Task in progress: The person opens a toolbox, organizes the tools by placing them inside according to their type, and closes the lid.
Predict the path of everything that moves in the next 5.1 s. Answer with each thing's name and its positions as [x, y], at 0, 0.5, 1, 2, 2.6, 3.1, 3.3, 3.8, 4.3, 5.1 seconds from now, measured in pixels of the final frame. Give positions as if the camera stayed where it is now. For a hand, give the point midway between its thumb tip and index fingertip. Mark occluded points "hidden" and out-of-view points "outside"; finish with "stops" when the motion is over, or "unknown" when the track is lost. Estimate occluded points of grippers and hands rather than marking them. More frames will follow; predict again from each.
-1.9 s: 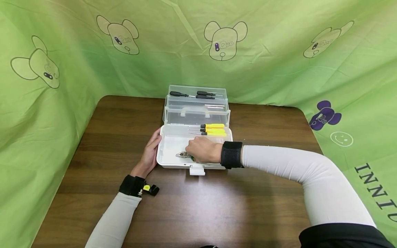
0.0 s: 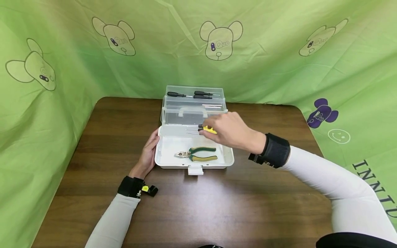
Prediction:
right hand: [208, 132] [227, 108] [241, 98] [234, 96] [229, 97] [227, 96] [227, 96] [227, 95] [230, 90] [237, 83]

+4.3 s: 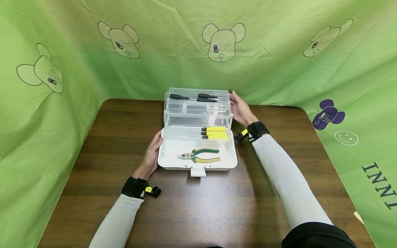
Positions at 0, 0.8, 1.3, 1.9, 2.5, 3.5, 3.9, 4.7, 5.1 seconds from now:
white toolbox with clear lid: [198, 132] [198, 130] [198, 130] [198, 130] [198, 133] [198, 140] [199, 142] [198, 145] [199, 146]
right hand: [233, 91] [240, 84] [244, 87] [242, 92] [239, 97] [233, 123] [232, 136] [230, 155] [228, 158]

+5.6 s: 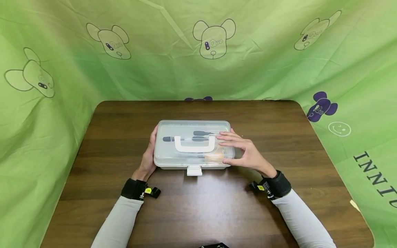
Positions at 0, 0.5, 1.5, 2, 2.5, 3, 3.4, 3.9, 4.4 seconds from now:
right hand: [225, 155] [228, 164] [207, 180] [199, 180] [198, 177] [195, 175] [195, 173] [196, 171] [196, 169]

